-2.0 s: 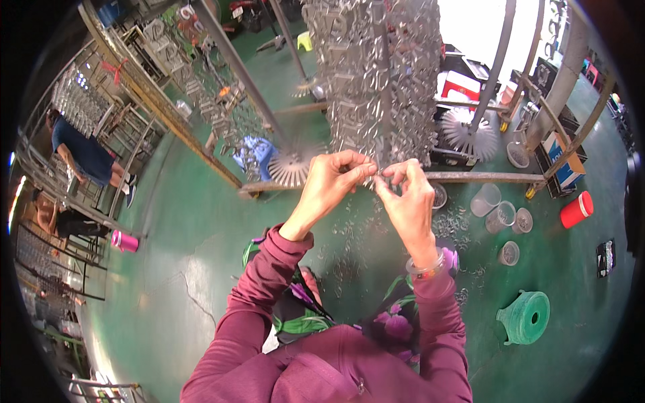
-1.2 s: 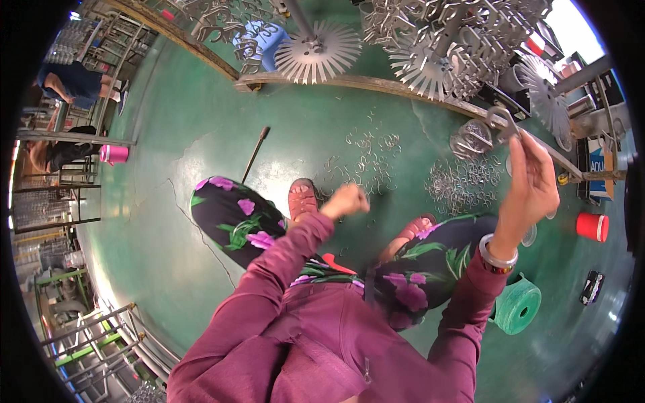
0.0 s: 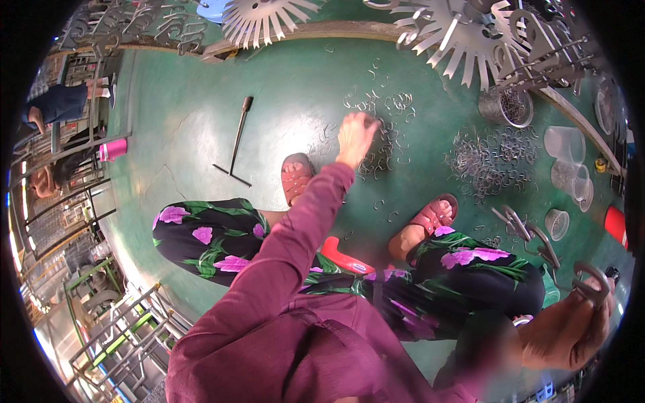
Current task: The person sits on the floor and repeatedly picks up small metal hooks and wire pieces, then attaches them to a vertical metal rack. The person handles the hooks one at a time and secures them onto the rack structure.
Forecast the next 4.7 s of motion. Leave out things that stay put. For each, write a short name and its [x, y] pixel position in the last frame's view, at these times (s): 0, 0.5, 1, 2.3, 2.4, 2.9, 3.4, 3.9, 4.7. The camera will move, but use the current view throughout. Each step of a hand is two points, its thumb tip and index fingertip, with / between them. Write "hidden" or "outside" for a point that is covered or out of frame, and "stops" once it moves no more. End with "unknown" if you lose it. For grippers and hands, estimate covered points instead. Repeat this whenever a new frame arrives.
chain of flat metal hooks: [542, 245] [552, 263] [470, 245] [405, 307] [412, 304] [532, 91] [585, 134] [550, 87] [573, 50]
small curved wire clip: hidden [350, 101] [437, 109] hidden hidden hidden hidden hidden hidden
left hand: [377, 125]/[370, 125] [351, 108]/[350, 107] [412, 126]/[416, 107] [577, 339]/[600, 257] unknown
right hand: [588, 313]/[601, 297] [562, 275]/[581, 286] [508, 224]/[535, 211] unknown

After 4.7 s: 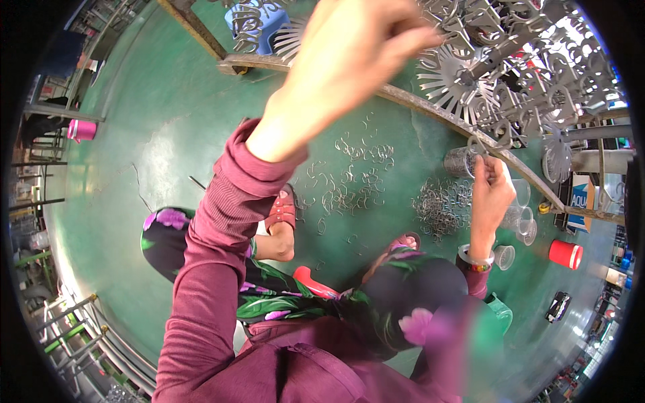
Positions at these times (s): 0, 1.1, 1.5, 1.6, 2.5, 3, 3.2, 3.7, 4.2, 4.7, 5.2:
chain of flat metal hooks: [524, 119] [512, 143] [525, 119] [522, 110] [533, 127] [539, 164] [563, 140] [532, 99] [530, 112] [534, 123] [534, 123]
small curved wire clip: hidden hidden [371, 147] [401, 151] [465, 174] [471, 181] [473, 184] hidden hidden hidden hidden
left hand: [432, 45]/[420, 36] [368, 153]/[365, 151] [371, 150]/[372, 149] [397, 149]/[399, 148] [461, 170]/[465, 167] [465, 182]/[466, 188] [466, 180]/[471, 184] [441, 98]/[447, 113] [452, 116]/[456, 122] [458, 126]/[461, 132] [457, 126]/[461, 132]
right hand: [480, 158]/[483, 161] [482, 161]/[487, 164] [483, 150]/[487, 150] [478, 151]/[481, 153] [473, 175]/[478, 181] [474, 186]/[484, 194] [477, 183]/[484, 194] [465, 128]/[467, 136] [470, 136]/[472, 143] [473, 139]/[476, 147] [472, 140]/[477, 148]

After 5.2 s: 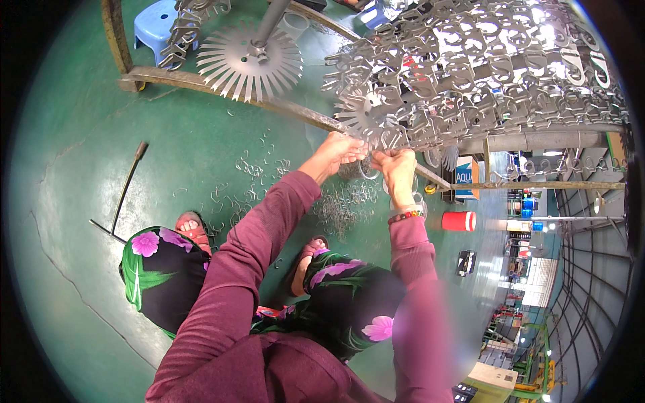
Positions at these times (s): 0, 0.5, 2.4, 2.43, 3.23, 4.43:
left hand: [363, 142]/[365, 146] [358, 143]/[359, 148] [360, 148]/[346, 133] [359, 147]/[344, 132] [363, 140]/[345, 122] [380, 135]/[379, 128]
right hand: [376, 153]/[381, 159] [376, 152]/[372, 159] [430, 176]/[435, 164] [427, 172]/[432, 161] [403, 152]/[406, 151] [402, 146]/[403, 148]

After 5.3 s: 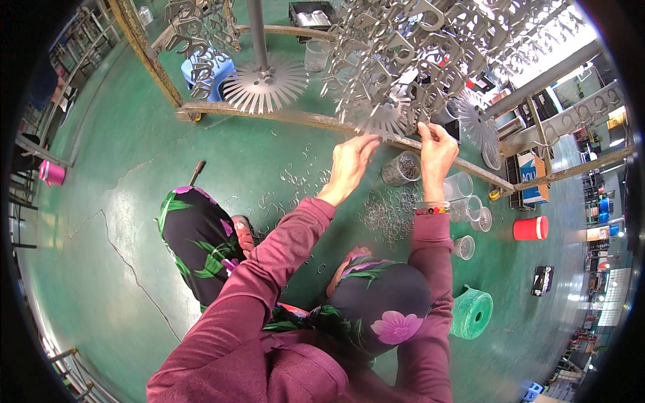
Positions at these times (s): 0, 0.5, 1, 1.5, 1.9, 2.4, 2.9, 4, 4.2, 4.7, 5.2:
flat metal hook: hidden hidden hidden hidden [201, 29] [168, 54] [158, 44] [425, 213] [436, 243] [443, 258] [443, 259]
left hand: [374, 144]/[375, 135] [368, 167]/[369, 161] [303, 149]/[296, 150] [183, 28]/[178, 28] [189, 31]/[183, 32] [162, 42]/[161, 45] [153, 41]/[157, 42] [300, 244]/[299, 240] [296, 247]/[295, 245] [302, 223]/[308, 216] [311, 200]/[309, 197]
right hand: [420, 125]/[427, 124] [431, 130]/[431, 125] [427, 119]/[430, 119] [423, 119]/[426, 119] [422, 121]/[424, 119] [421, 121]/[423, 119] [423, 131]/[429, 123] [433, 216]/[432, 208] [445, 246]/[446, 236] [453, 264]/[454, 252] [454, 267]/[455, 253]

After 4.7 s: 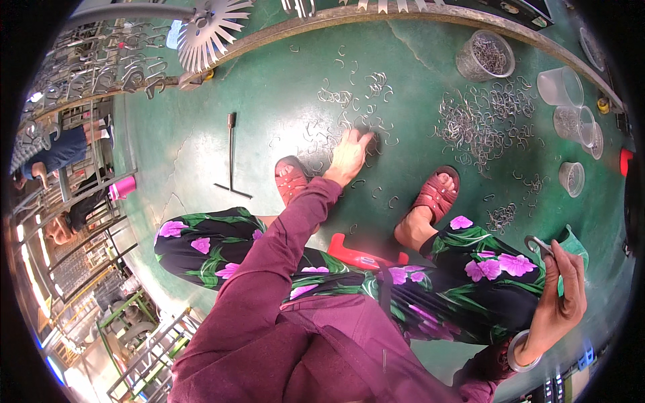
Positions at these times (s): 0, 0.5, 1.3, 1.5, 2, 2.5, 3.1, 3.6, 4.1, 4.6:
flat metal hook: [539, 248] [539, 250] [452, 148] [461, 150] [473, 160] [434, 173] [415, 130] [380, 142] [381, 98] [478, 39]
small curved wire clip: hidden [370, 108] [442, 102] [464, 135] [471, 142] [434, 154] [406, 133] [388, 121] [367, 67] hidden
left hand: [365, 145]/[371, 135] [369, 114]/[366, 110] [427, 115]/[433, 104] [444, 152]/[448, 127] [448, 184]/[453, 160] [414, 166]/[429, 152] [401, 152]/[409, 133] [377, 136]/[380, 127] [364, 85]/[371, 76] [471, 24]/[470, 18]
right hand: [549, 262]/[557, 245] [548, 270]/[556, 250] [474, 164]/[477, 138] [465, 154]/[475, 124] [463, 191]/[486, 139] [441, 190]/[471, 134] [569, 35]/[560, 17] [530, 16]/[522, 15] outside outside

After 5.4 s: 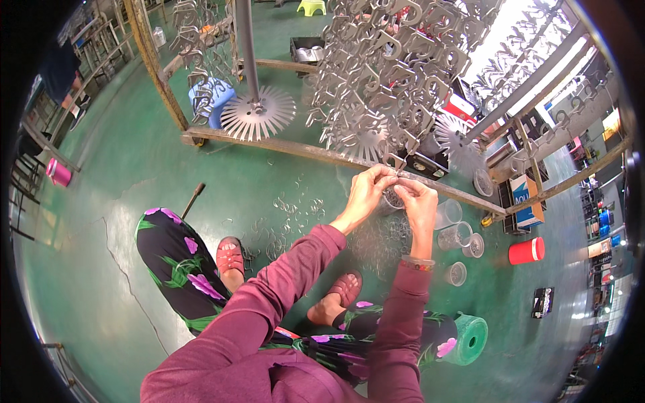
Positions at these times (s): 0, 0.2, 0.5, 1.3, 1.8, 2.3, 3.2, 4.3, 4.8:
flat metal hook: [394, 195] [394, 196] [403, 179] [396, 154] [399, 152] [402, 150] [407, 160] [398, 152] [403, 156]
left hand: [393, 179]/[392, 176] [392, 180]/[391, 173] [355, 196]/[355, 190] [323, 200]/[324, 198] [319, 204]/[321, 201] [261, 216]/[260, 214] [288, 225]/[288, 222] [314, 212]/[315, 208] [310, 219]/[308, 216]
right hand: [397, 187]/[401, 179] [402, 188]/[405, 182] [409, 183]/[413, 179] [396, 161]/[400, 157] [397, 157]/[399, 154] [392, 155]/[396, 151] [392, 159]/[398, 154] stops

